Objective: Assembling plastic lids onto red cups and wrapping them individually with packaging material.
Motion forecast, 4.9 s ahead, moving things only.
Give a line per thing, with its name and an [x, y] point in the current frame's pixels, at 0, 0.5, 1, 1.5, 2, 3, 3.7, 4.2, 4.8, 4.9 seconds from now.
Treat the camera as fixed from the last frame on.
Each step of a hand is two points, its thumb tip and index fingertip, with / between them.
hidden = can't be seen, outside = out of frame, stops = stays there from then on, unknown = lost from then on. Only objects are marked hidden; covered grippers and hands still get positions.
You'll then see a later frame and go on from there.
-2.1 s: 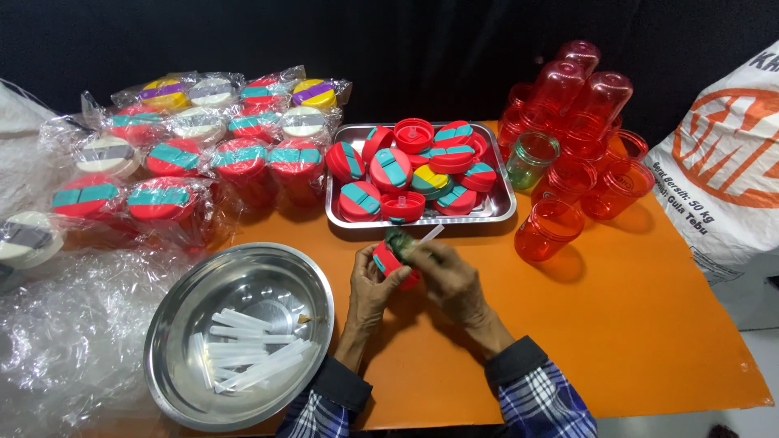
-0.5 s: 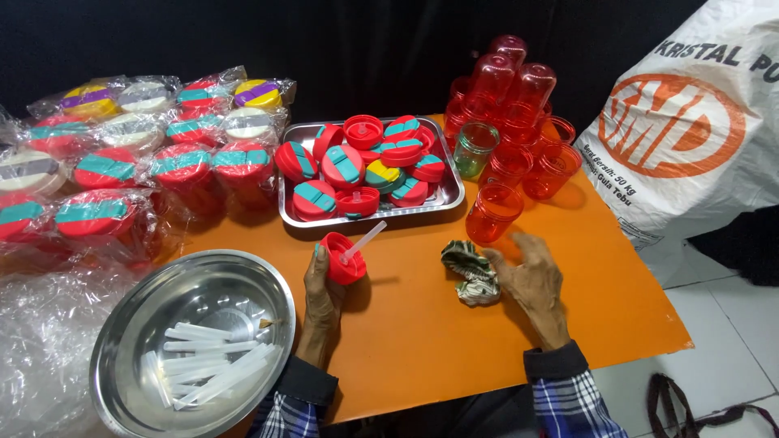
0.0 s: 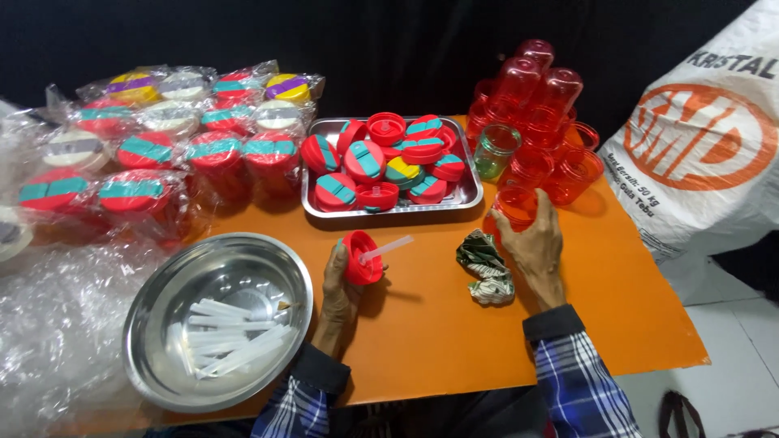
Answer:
red lid with teal strip and straw: [360, 258] [305, 266] [380, 231] [391, 239] [388, 238] [385, 252] stops
translucent red cup: [511, 211] [429, 252] [395, 263] [388, 259] [380, 265] stops
left hand: [340, 247]/[358, 242] [288, 277]/[290, 238] [407, 250]/[372, 196] [417, 261]/[389, 208] [411, 270]/[363, 224] [413, 266]/[373, 233] [412, 264]/[372, 236] [411, 266]/[374, 233] stops
right hand: [495, 213]/[537, 187] [410, 266]/[451, 212] [366, 274]/[408, 220] [419, 303]/[443, 248] [395, 267]/[414, 213] [394, 285]/[363, 224] [403, 269]/[356, 220] [367, 266]/[380, 199] [385, 283]/[371, 218] [381, 285]/[373, 213]

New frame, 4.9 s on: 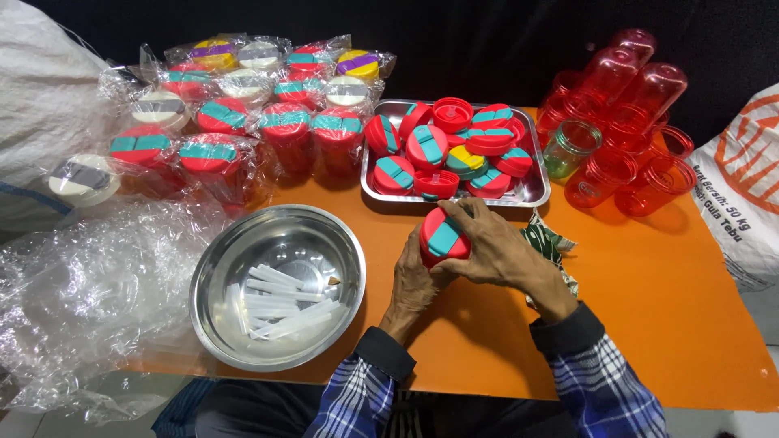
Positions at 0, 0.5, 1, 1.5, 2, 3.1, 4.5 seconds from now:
red lid with teal strip and straw: [444, 236] [445, 236] [445, 234] [452, 235] [484, 219] stops
translucent red cup: [432, 259] [439, 261] [446, 262] [453, 264] [470, 248] [472, 238] [472, 238]
left hand: [464, 264]/[428, 223] [459, 267]/[430, 225] [455, 269]/[429, 225] [455, 266]/[430, 224] [452, 277]/[434, 238] [273, 385]/[262, 370] [115, 274]/[75, 267]
right hand: [435, 274]/[435, 200] [421, 258]/[461, 206] [416, 246]/[468, 206] [415, 265]/[483, 214] [444, 241]/[500, 219] [400, 300]/[412, 278] [282, 214]/[292, 212]

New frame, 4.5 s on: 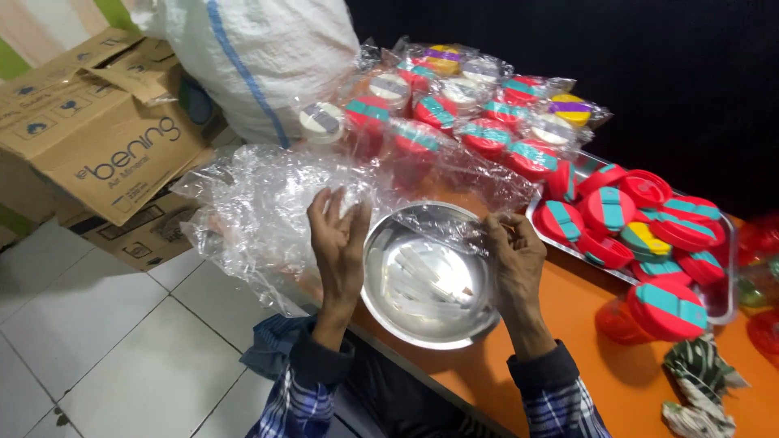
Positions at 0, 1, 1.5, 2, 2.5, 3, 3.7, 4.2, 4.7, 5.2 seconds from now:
clear plastic bag: [456, 201] [545, 284] [575, 267] [548, 268] [573, 269] [602, 321] [590, 394] [588, 422] [558, 430] [552, 428]
left hand: [366, 205]/[326, 186] [464, 243]/[464, 241] [495, 273]/[525, 290] [534, 310]/[542, 301] [548, 353]/[535, 347] [560, 360]/[558, 342] [591, 369]/[583, 351] [596, 340]/[593, 344] [584, 384]/[591, 373] [566, 370]/[565, 371]
right hand: [488, 215]/[490, 216] [647, 303]/[618, 303] [603, 324]/[602, 314] [593, 345]/[568, 324] [616, 355]/[621, 353] [594, 376]/[593, 359] [650, 379]/[644, 366] [653, 368]/[639, 363] [614, 360]/[607, 356] [643, 361]/[659, 365]

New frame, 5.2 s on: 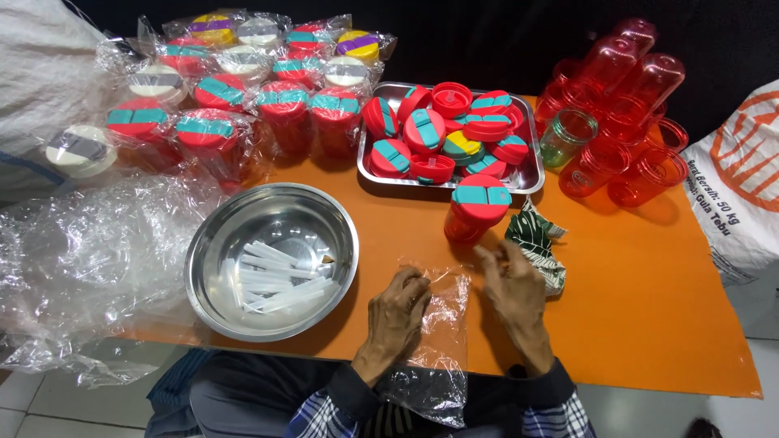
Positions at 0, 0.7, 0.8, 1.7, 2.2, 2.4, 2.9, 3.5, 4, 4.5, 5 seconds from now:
red lid with teal strip and straw: [481, 197] [474, 198] [474, 198] [445, 223] [443, 230] [445, 232] [444, 228] [462, 208] [448, 217] [449, 215] [434, 232]
translucent red cup: [466, 224] [462, 226] [461, 226] [438, 265] [437, 273] [437, 275] [434, 266] [437, 245] [430, 251] [430, 258] [420, 264]
clear plastic bag: [432, 344] [432, 342] [432, 344] [432, 345] [432, 349] [435, 347] [432, 320] [433, 288] [429, 270] [427, 270] [419, 266]
left hand: [428, 290]/[429, 290] [425, 295]/[431, 293] [429, 300]/[432, 293] [437, 299]/[430, 294] [431, 299]/[400, 244] [443, 302]/[409, 241] [469, 277]/[384, 206] [466, 276]/[406, 206] [465, 274]/[411, 196] [455, 299]/[412, 214] [447, 280]/[405, 210]
right hand: [475, 254]/[492, 250] [455, 226]/[473, 174] [458, 224]/[475, 170] [423, 236]/[451, 205] [424, 249]/[444, 217] [424, 252]/[445, 214] [426, 256]/[441, 203] [434, 232]/[461, 188] [416, 245]/[449, 188] [424, 240]/[438, 186] [409, 256]/[437, 201]

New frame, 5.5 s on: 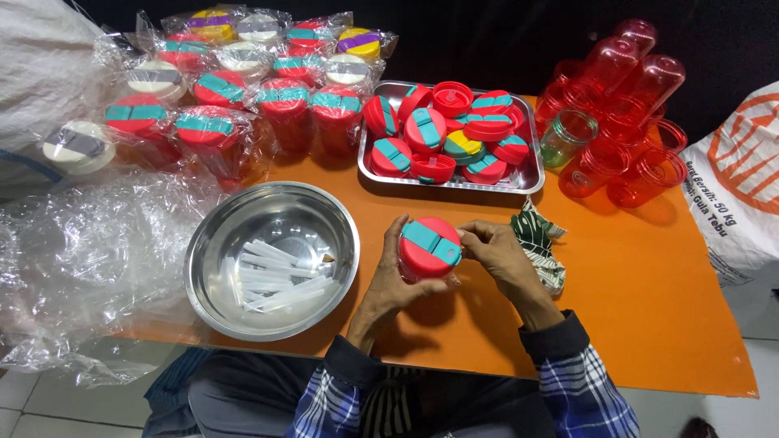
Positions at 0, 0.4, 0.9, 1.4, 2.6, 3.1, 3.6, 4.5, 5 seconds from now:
red lid with teal strip and straw: [430, 246] [430, 246] [429, 246] [426, 244] [429, 247] [427, 247] [427, 247] [413, 250] [412, 246]
clear plastic bag: [430, 270] [432, 267] [419, 274] [418, 270] [433, 267] [432, 253] [426, 245] [413, 263] [410, 254]
left hand: [449, 292]/[406, 216] [442, 259]/[411, 220] [388, 247]/[380, 241] [397, 257]/[401, 262] [439, 258]/[402, 222] [403, 229]/[405, 222] [408, 216]/[399, 197] [440, 292]/[382, 232] [441, 297]/[375, 234]
right hand: [452, 230]/[447, 231] [461, 220]/[456, 218] [416, 265]/[441, 230] [410, 265]/[418, 237] [464, 238]/[470, 264] [478, 215]/[480, 229] [477, 179]/[478, 176] [413, 277]/[428, 242] [417, 247]/[433, 238]

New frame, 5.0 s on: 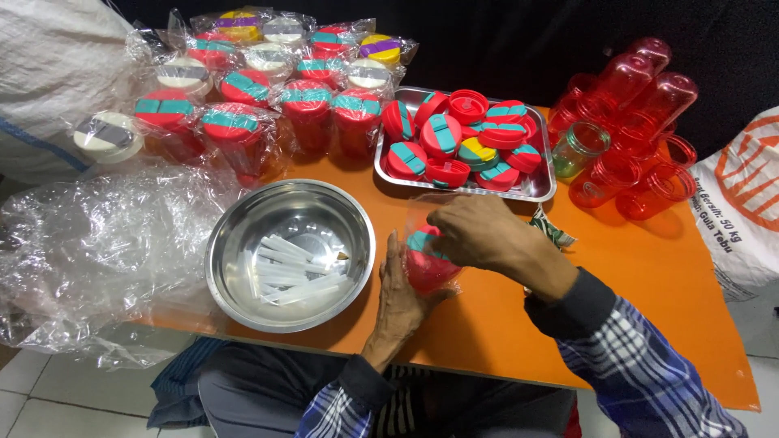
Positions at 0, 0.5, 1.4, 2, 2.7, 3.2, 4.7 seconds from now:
clear plastic bag: [428, 253] [438, 245] [453, 237] [449, 239] [448, 238] [446, 238] [441, 253]
left hand: [455, 297]/[394, 234] [430, 259]/[432, 221] [410, 218]/[414, 218] [446, 273]/[401, 175] [449, 260]/[421, 189] [431, 220]/[417, 183] [429, 244]/[424, 236]
right hand: [436, 247]/[450, 239] [487, 264]/[467, 223] [517, 226]/[502, 214] [505, 277]/[532, 159] [460, 264]/[479, 186] [500, 228]/[487, 182] [465, 247]/[462, 240]

